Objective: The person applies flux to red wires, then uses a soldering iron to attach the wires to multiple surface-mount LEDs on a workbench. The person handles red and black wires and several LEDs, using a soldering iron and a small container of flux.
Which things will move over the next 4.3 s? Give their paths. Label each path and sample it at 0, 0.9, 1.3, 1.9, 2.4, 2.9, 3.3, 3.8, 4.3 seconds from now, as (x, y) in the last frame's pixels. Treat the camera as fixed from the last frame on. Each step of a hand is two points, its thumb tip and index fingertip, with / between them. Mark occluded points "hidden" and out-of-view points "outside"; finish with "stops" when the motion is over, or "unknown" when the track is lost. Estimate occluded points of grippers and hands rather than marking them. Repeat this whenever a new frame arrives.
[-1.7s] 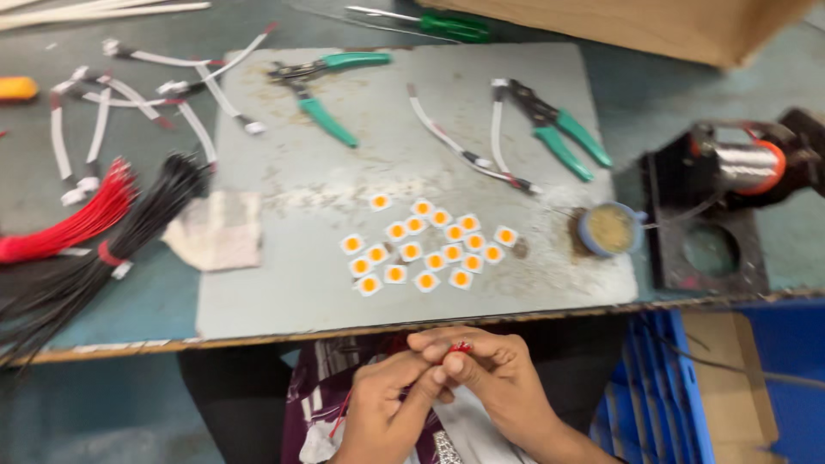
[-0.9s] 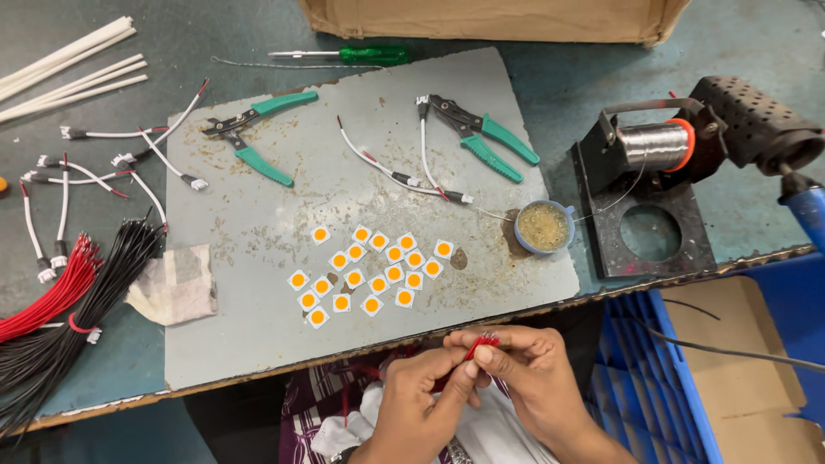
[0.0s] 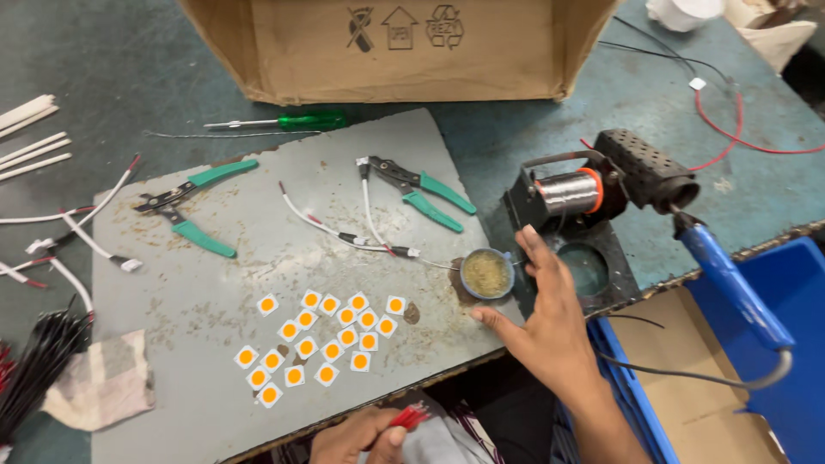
small bunch of red wires: (407, 418) (325, 435) (323, 443) (319, 452) (323, 449) (317, 444) (315, 441) (310, 451) (310, 449)
small blue flux cup: (487, 273) (376, 384) (344, 400) (331, 420) (328, 424) (337, 405) (336, 405) (328, 424) (339, 404)
left hand: (402, 428)/(404, 416) (312, 457)/(327, 458) (302, 463)/outside (303, 458)/outside (308, 453)/outside (302, 456)/outside (299, 455)/(311, 454) (303, 459)/outside (299, 462)/outside
right hand: (475, 317)/(527, 234) (389, 405)/(382, 344) (368, 419)/(361, 365) (361, 438)/(352, 397) (359, 441)/(347, 402) (360, 427)/(356, 379) (357, 426)/(360, 372) (355, 441)/(347, 400) (363, 420)/(363, 380)

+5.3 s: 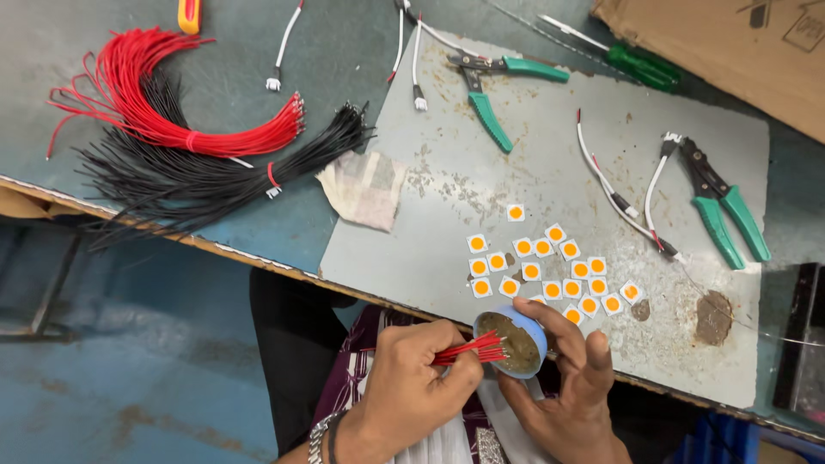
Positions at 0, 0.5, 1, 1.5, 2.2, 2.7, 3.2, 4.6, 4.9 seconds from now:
small bunch of red wires: (473, 349) (478, 350) (473, 351) (468, 353) (472, 355) (468, 355) (459, 338) (470, 347) (471, 344)
small blue flux cup: (511, 343) (515, 349) (529, 340) (530, 342) (515, 355) (531, 348) (527, 354) stops
left hand: (469, 355)/(450, 367) (478, 352)/(462, 362) (468, 352)/(452, 367) (459, 350)/(451, 362) (467, 355)/(448, 368) (460, 348)/(444, 365) (453, 334)/(441, 347) (480, 350)/(453, 357) (481, 346)/(458, 353)
right hand: (500, 367)/(596, 336) (503, 374)/(608, 342) (515, 367)/(627, 337) (515, 366)/(630, 338) (498, 378)/(612, 356) (516, 370)/(637, 350) (511, 376)/(631, 357) (508, 373)/(627, 352) (505, 375)/(623, 353)

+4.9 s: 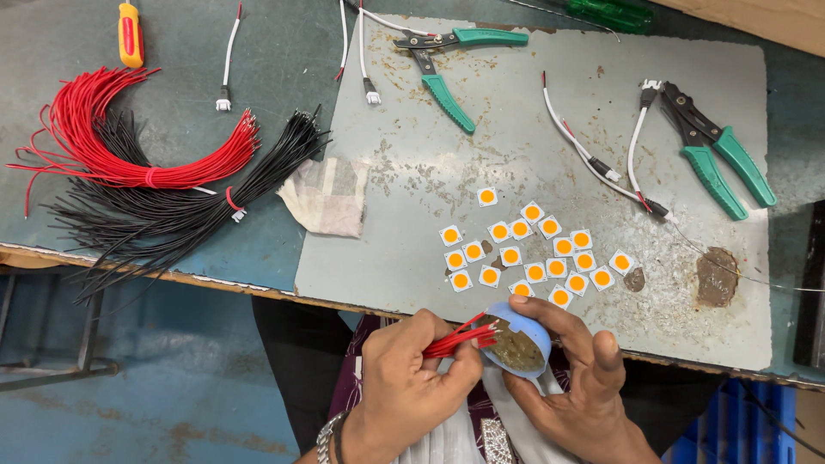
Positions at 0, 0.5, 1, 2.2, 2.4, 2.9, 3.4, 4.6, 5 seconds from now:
small blue flux cup: (514, 340) (527, 329) (525, 332) (515, 345) (511, 347) (525, 334) (531, 332) (521, 341) (525, 338)
right hand: (503, 364)/(607, 334) (518, 353)/(631, 322) (517, 355)/(627, 328) (505, 369)/(605, 340) (502, 369)/(601, 344) (517, 355)/(627, 328) (522, 353)/(636, 325) (511, 362)/(618, 337) (512, 358)/(621, 333)

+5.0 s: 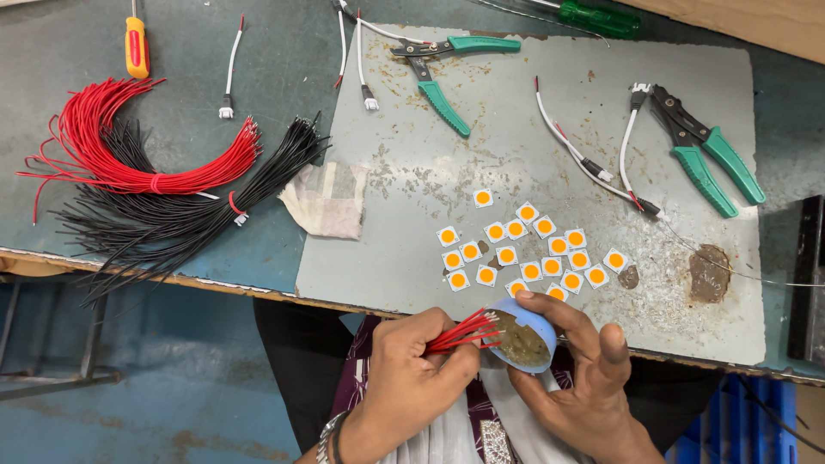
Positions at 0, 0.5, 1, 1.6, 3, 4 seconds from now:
small bunch of red wires: (462, 334) (442, 331) (290, 356) (291, 254) (330, 262) (360, 262)
small blue flux cup: (521, 335) (526, 332) (606, 303) (747, 158) stops
blue-handled soldering iron: hidden hidden hidden hidden (607, 314) (527, 284)
left hand: (466, 342)/(444, 358) (445, 341)/(428, 361) (293, 294)/(288, 300) (374, 266)/(364, 279) (442, 327)/(447, 313) (449, 336)/(436, 325)
right hand: (511, 358)/(615, 327) (518, 356)/(625, 322) (578, 336)/(733, 283) (767, 237)/outside (552, 325)/(577, 314) (486, 312)/(505, 293)

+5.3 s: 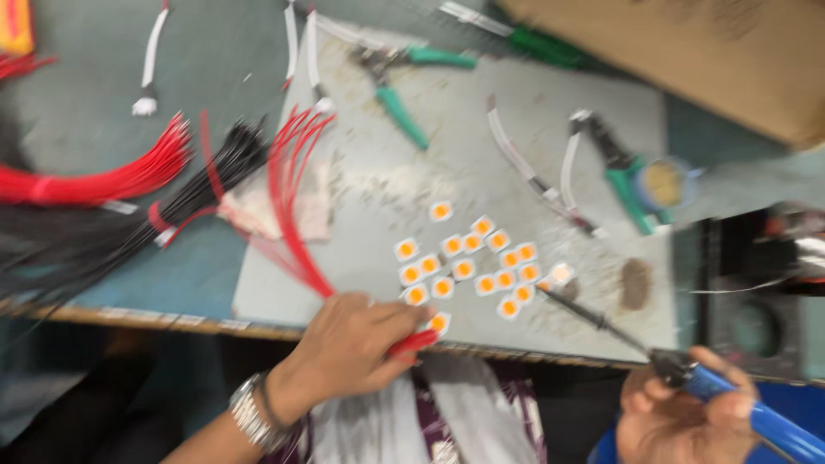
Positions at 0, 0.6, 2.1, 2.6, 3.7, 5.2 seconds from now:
small bunch of red wires: (307, 268) (314, 271) (300, 268) (307, 265) (322, 270) (326, 269)
blue-handled soldering iron: (683, 374) (686, 361) (726, 311) (703, 370) (575, 373) (577, 365)
left hand: (408, 358)/(420, 322) (413, 344)/(421, 317) (389, 346)/(394, 328) (409, 355)/(419, 317) (424, 351)/(428, 324) (426, 355)/(429, 326)
right hand: (743, 408)/(696, 372) (723, 355)/(689, 349) (723, 287)/(723, 291) (737, 364)/(739, 367) (559, 352)/(566, 346) (558, 344)/(567, 341)

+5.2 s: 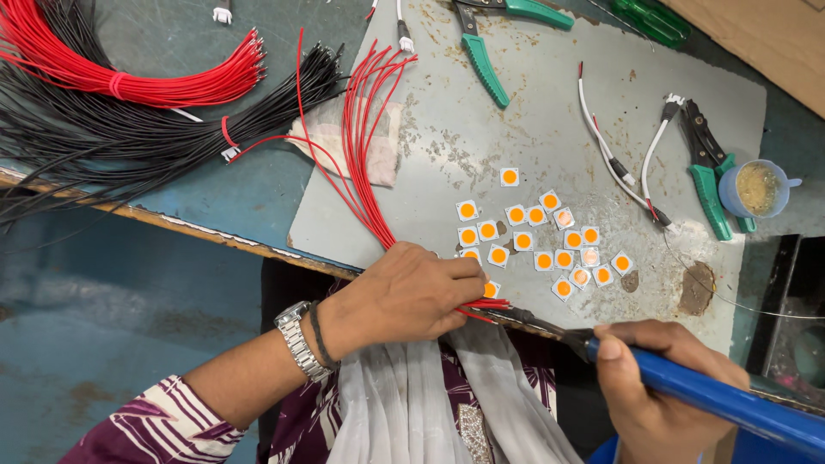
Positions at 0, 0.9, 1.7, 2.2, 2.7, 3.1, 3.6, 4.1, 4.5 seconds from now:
small bunch of red wires: (374, 219) (374, 217) (326, 181) (332, 184) (350, 201) (357, 212) (360, 219) (365, 225) (371, 227)
blue-handled soldering iron: (625, 358) (630, 357) (534, 269) (532, 263) (528, 264) (527, 270) (520, 276) (689, 347) (624, 366)
square white LED with orange center: (489, 290) (489, 290) (452, 190) (459, 209) (467, 210) stops
square white LED with orange center: (469, 256) (469, 256) (469, 256) (469, 256) (482, 281) (480, 281) (478, 286) stops
left hand: (461, 322)/(469, 294) (461, 326)/(471, 294) (420, 239)/(420, 214) (427, 252)/(435, 230) (427, 290)/(446, 271) (437, 313)/(436, 287) (442, 325)/(435, 305) (443, 313)/(439, 302) (444, 314)/(438, 303)
right hand: (609, 334)/(617, 333) (620, 335)/(629, 330) (503, 285)/(512, 267) (471, 294)/(515, 264) (481, 295)/(513, 270) (481, 296)/(512, 271) (476, 305)/(504, 281) (706, 377)/(696, 357) (629, 360)/(635, 346)

